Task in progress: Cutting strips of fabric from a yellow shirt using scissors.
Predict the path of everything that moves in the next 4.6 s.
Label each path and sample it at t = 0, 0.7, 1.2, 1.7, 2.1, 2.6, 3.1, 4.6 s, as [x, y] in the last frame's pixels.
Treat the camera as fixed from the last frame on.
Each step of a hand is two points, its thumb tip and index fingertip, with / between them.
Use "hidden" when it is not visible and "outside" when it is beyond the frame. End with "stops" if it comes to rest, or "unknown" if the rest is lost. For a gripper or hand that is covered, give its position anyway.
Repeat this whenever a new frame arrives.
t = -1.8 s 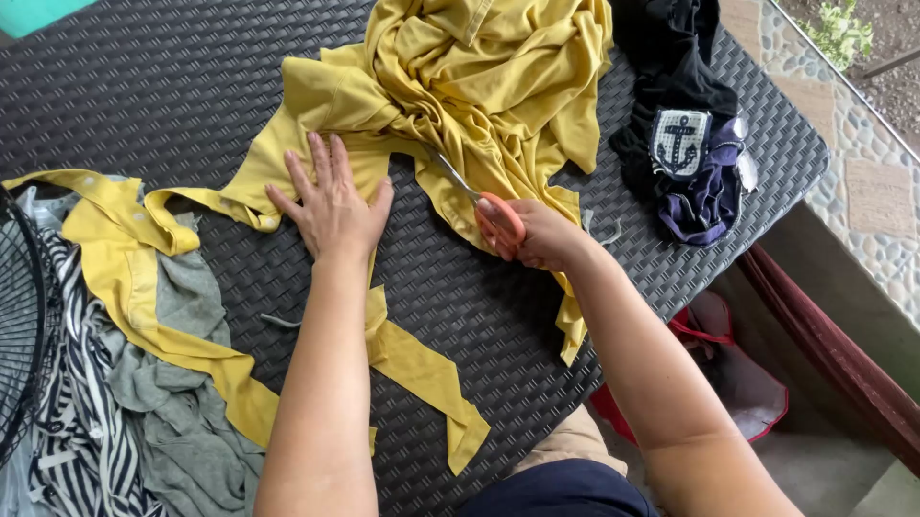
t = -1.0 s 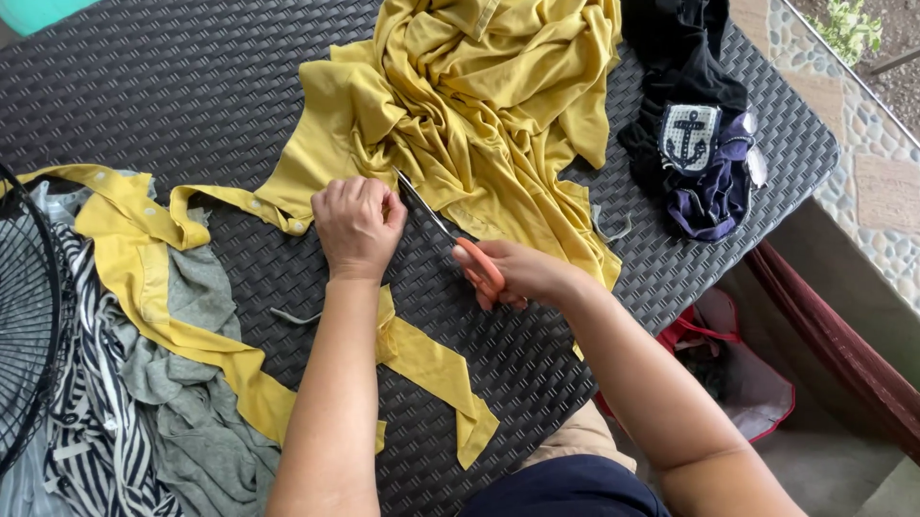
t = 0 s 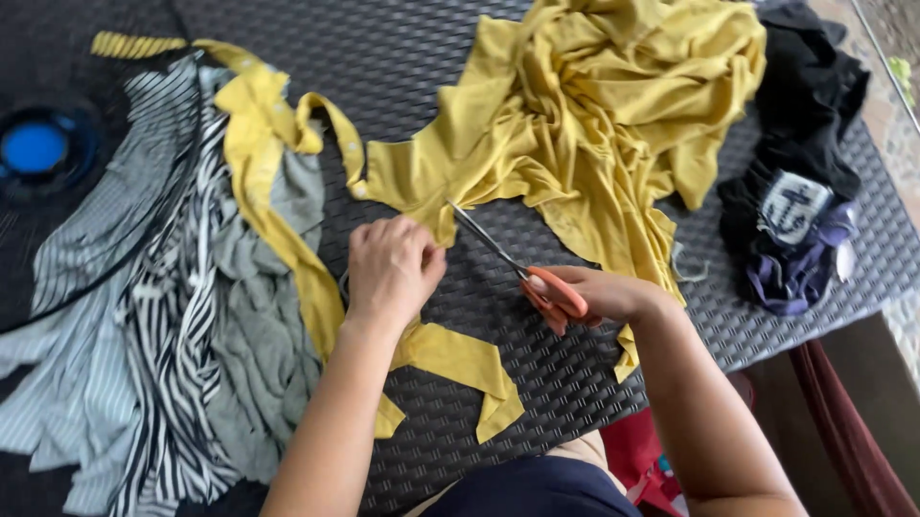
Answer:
orange-handled scissors: [523, 271] [489, 262] [470, 249] [472, 252] [458, 245] [454, 241] [501, 224] [509, 200]
yellow shirt: [604, 122] [535, 124] [528, 108] [524, 104] [520, 102] [514, 103] [501, 107] [502, 115]
yellow fabric strip: [443, 352] [417, 358] [423, 352] [421, 351] [422, 349] stops
left hand: [434, 252]/[425, 250] [398, 206]/[371, 171] [388, 228]/[384, 228] [390, 228]/[386, 228] [395, 237]/[389, 239] [396, 240]/[388, 240] [388, 261]/[379, 264] [391, 276]/[395, 276]
right hand: [529, 278]/[541, 309] [505, 265]/[511, 296] [480, 255]/[483, 280] [481, 258]/[488, 280] [468, 246]/[475, 274] [466, 241]/[471, 272] [515, 235]/[510, 241] [541, 210]/[538, 212]

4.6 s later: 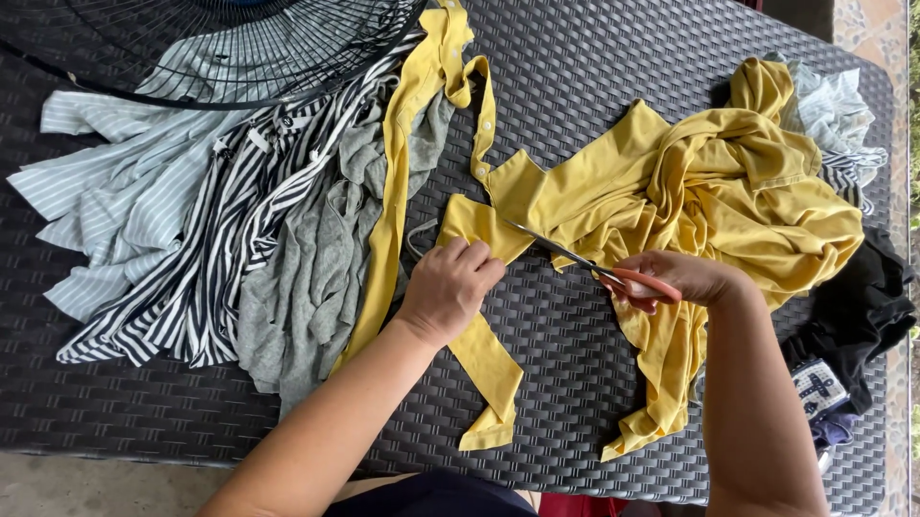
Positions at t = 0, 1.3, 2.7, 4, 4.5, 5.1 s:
orange-handled scissors: [598, 270] [615, 211] [450, 337] [564, 299] [568, 323] [519, 303]
yellow shirt: [697, 208] [719, 198] [727, 211] stops
yellow fabric strip: [474, 345] [472, 335] [424, 262] [434, 236] [416, 245] [427, 239]
left hand: [486, 269]/[489, 271] [498, 256]/[486, 264] [492, 48]/[505, 41] [412, 238]/[414, 236] [422, 298]/[424, 292] [432, 359]/[443, 353]
right hand: [624, 296]/[614, 295] [624, 218]/[609, 237] [436, 366]/[442, 366] [569, 326]/[586, 306] [607, 362]/[572, 365] [535, 314]/[548, 335]

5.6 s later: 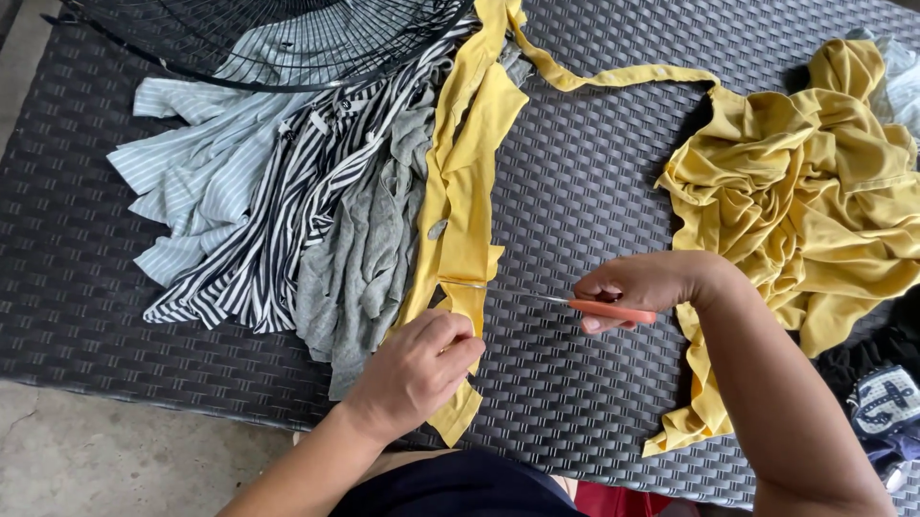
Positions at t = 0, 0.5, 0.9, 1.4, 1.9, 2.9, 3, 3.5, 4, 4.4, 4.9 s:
orange-handled scissors: [563, 300] [560, 302] [553, 307] [551, 312] [546, 313] [643, 410] [650, 386] [850, 380] [825, 359] [777, 412] [762, 419]
yellow shirt: [791, 194] [791, 194] [791, 194] [791, 194] [791, 194] [791, 194] [791, 194] [791, 194] [791, 194] [791, 194] [819, 237]
yellow fabric strip: [467, 237] [472, 239] [470, 239] [467, 243] [467, 244] [552, 269] [552, 269] [552, 269] [552, 269] [508, 227] [489, 219]
small yellow fabric scrap: hidden hidden hidden hidden hidden [548, 363] [560, 382] [776, 391] [858, 394] stops
left hand: [472, 354]/[478, 343] [473, 364]/[478, 356] [471, 372]/[474, 366] [476, 385]/[484, 376] [479, 392]/[483, 380] [544, 332]/[539, 329] [567, 356]/[560, 352] [574, 334]/[568, 329] [551, 237]/[533, 180] [543, 130]/[519, 91] [692, 186]/[687, 185]
right hand: [580, 330]/[589, 327] [578, 326]/[595, 328] [575, 333]/[589, 332] [570, 345]/[587, 339] [566, 345]/[578, 339] [707, 493]/[650, 461] [648, 441]/[625, 412] [802, 388]/[810, 370] [778, 361]/[773, 375] [734, 407]/[728, 415] [723, 412]/[715, 417]

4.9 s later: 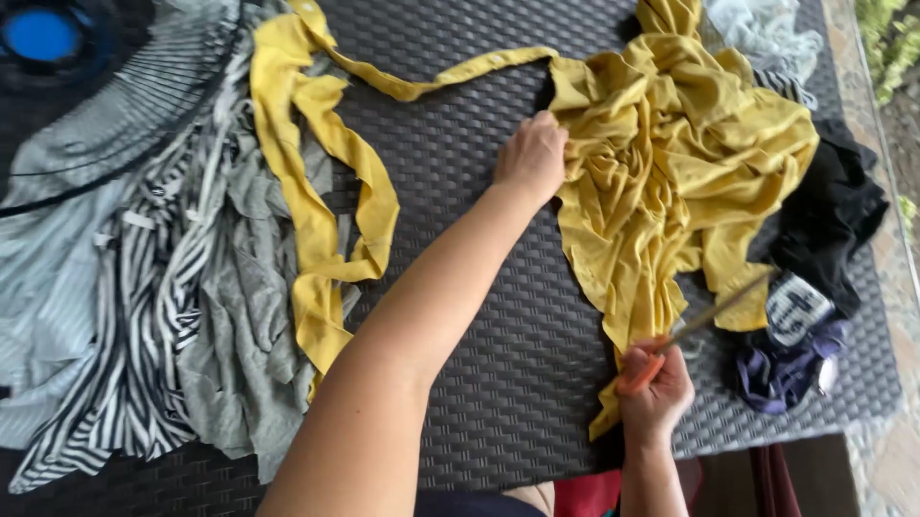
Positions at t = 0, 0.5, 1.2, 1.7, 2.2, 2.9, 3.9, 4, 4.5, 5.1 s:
orange-handled scissors: [671, 337] [593, 336] [540, 338] [602, 187] [612, 288] [571, 497] [541, 460] [541, 462] [541, 449] [530, 427]
yellow shirt: [661, 158] [619, 161] [569, 165] [577, 161] [581, 183] [586, 204] stops
right hand: [639, 343]/[634, 350] [564, 350]/[563, 353] [517, 360]/[514, 370] [597, 201]/[610, 219] [603, 297]/[597, 318] outside [541, 477]/[548, 510] [541, 479]/[551, 512] [542, 468]/[550, 504] [530, 441]/[536, 481]

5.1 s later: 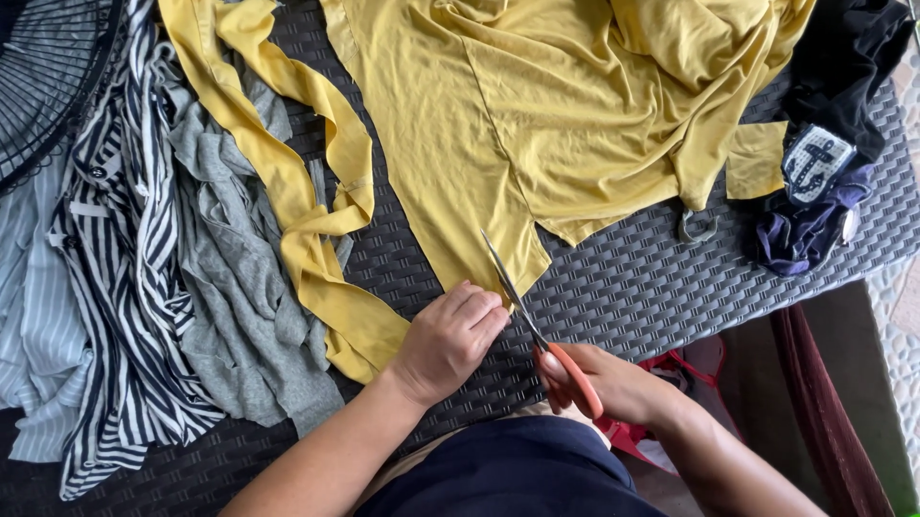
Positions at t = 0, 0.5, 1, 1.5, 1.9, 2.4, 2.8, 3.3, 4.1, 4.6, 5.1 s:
orange-handled scissors: [540, 342] [531, 330] [510, 295] [496, 256] [490, 233] [476, 204] [469, 185] [456, 153] [428, 83] [501, 178] [539, 228]
yellow shirt: [563, 95] [564, 94] [563, 93] [564, 96] [564, 95] [562, 90] [565, 82] [573, 77] [569, 67] [586, 71] [608, 54]
left hand: [499, 320]/[502, 313] [499, 324]/[502, 314] [494, 326]/[499, 318] [498, 325]/[497, 318] [504, 330]/[499, 322] [501, 333]/[495, 333] [502, 333]/[498, 331] [501, 333]/[497, 330] [501, 333]/[497, 331] [505, 327]/[502, 303] [544, 397]/[535, 385]
right hand: [543, 356]/[554, 390] [532, 345]/[545, 377] [510, 306]/[515, 340] [496, 264]/[505, 309] [487, 240]/[499, 291] [475, 210]/[494, 265] [464, 186]/[488, 243] [451, 153]/[477, 211] [426, 89]/[453, 151] [508, 173]/[511, 223] [544, 231]/[541, 276]

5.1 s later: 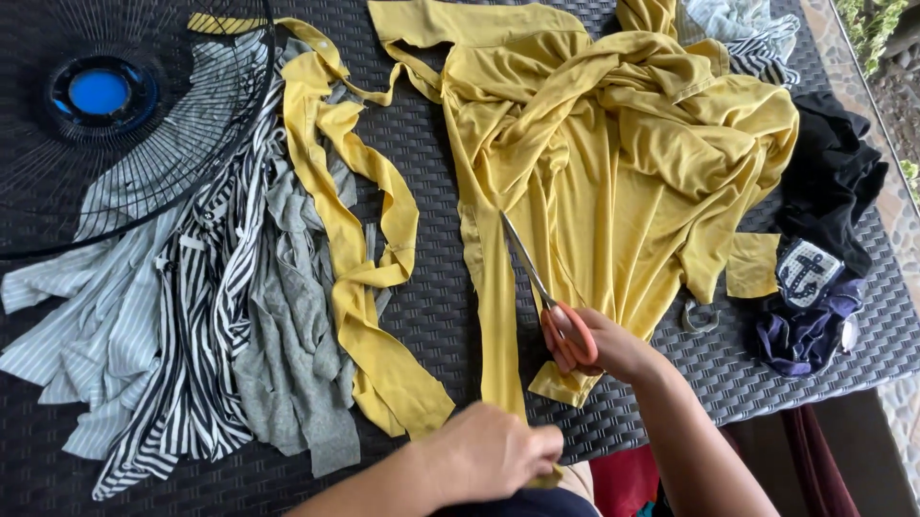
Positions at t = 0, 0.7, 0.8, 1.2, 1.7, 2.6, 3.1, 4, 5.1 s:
orange-handled scissors: [549, 303] [539, 281] [539, 284] [536, 287] [536, 281] [544, 279] [532, 299] [555, 249] [544, 220]
yellow shirt: [604, 172] [617, 172] [617, 172] [621, 164] [614, 153] [618, 153] [618, 156] [613, 164] [596, 153]
left hand: [548, 457]/[540, 447] [501, 200]/[490, 209] [505, 117]/[498, 125] [500, 80]/[498, 88] [508, 125]/[511, 129] [451, 101]/[452, 71] [470, 130]/[458, 120] [486, 223]/[481, 223] [482, 217]/[480, 215]
right hand: [554, 305]/[550, 346] [545, 285]/[547, 326] [545, 287]/[547, 327] [537, 289]/[544, 326] [537, 288]/[547, 324] [543, 287]/[551, 323] [532, 312]/[553, 341] [564, 247]/[570, 293] [548, 223]/[570, 256]

